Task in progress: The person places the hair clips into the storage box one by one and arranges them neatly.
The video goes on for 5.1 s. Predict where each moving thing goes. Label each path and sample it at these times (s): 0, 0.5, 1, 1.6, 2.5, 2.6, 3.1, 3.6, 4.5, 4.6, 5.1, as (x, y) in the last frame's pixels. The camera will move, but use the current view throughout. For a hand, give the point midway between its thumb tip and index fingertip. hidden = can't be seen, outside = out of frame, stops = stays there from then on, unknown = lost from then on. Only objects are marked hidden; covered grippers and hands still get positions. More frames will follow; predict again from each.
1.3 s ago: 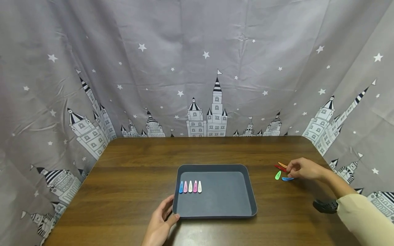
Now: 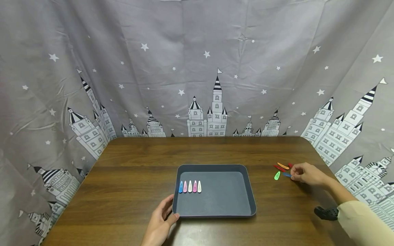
blue hair clip: (288, 176) (281, 171) (268, 170) (252, 167) (227, 169) (224, 170) (211, 179) (202, 188) stops
right hand: (283, 177) (276, 171) (264, 168) (248, 164) (223, 165) (221, 166) (206, 175) (197, 182) (193, 184) (193, 184) (196, 181)

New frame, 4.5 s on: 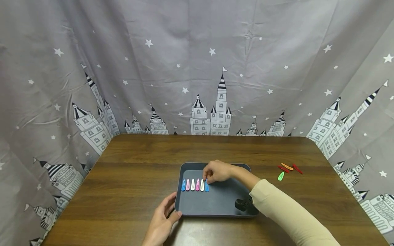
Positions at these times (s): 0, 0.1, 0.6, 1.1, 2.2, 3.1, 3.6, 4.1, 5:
green hair clip: (281, 176) (281, 176) (281, 176) (281, 176) (281, 176) (281, 176) (281, 176) (283, 179) (290, 174)
right hand: (199, 181) (199, 181) (202, 179) (211, 177) (232, 167) (250, 165) (263, 168) (271, 175) (283, 174)

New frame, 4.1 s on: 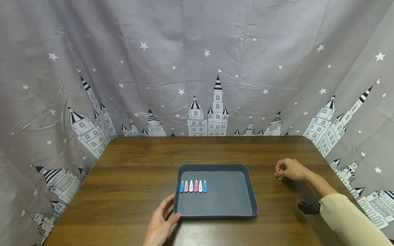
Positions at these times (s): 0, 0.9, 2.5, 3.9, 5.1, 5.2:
green hair clip: (280, 178) (287, 173) (282, 171) (268, 170) (251, 169) (249, 169)
right hand: (268, 174) (280, 173) (271, 168) (258, 167) (242, 167) (240, 167)

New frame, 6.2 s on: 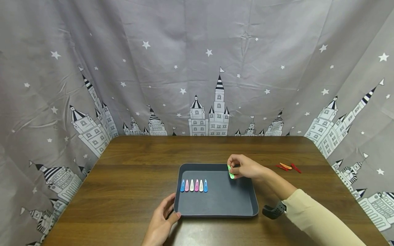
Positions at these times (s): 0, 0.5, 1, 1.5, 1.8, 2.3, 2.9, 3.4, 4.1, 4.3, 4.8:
green hair clip: (231, 172) (220, 175) (214, 182) (211, 185) stops
right hand: (222, 169) (211, 172) (205, 178) (203, 183) (202, 183) (202, 183) (204, 180) (211, 177) (227, 168) (235, 164) (255, 156)

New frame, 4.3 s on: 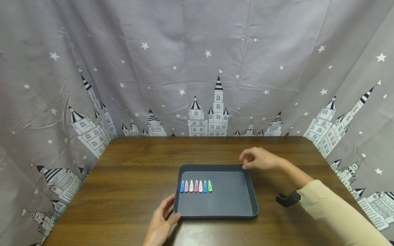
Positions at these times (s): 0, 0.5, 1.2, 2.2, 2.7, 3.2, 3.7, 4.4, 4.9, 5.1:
red hair clip: (295, 168) (295, 168) (295, 168) (294, 164) (290, 159) (282, 156) (269, 157) (258, 159) (250, 159) (246, 160)
right hand: (234, 164) (255, 156) (280, 159) (287, 165) (282, 161) (274, 158) (261, 157) (251, 160) (243, 160) (239, 161)

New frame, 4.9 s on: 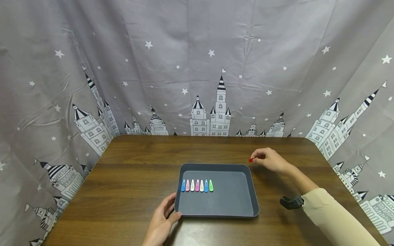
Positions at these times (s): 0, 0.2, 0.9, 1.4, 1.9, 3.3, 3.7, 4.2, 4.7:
red hair clip: (252, 160) (248, 161) (232, 168) (222, 177) (216, 186) stops
right hand: (244, 160) (241, 161) (224, 169) (214, 177) (208, 186) (210, 178) (220, 169) (236, 163) (254, 157)

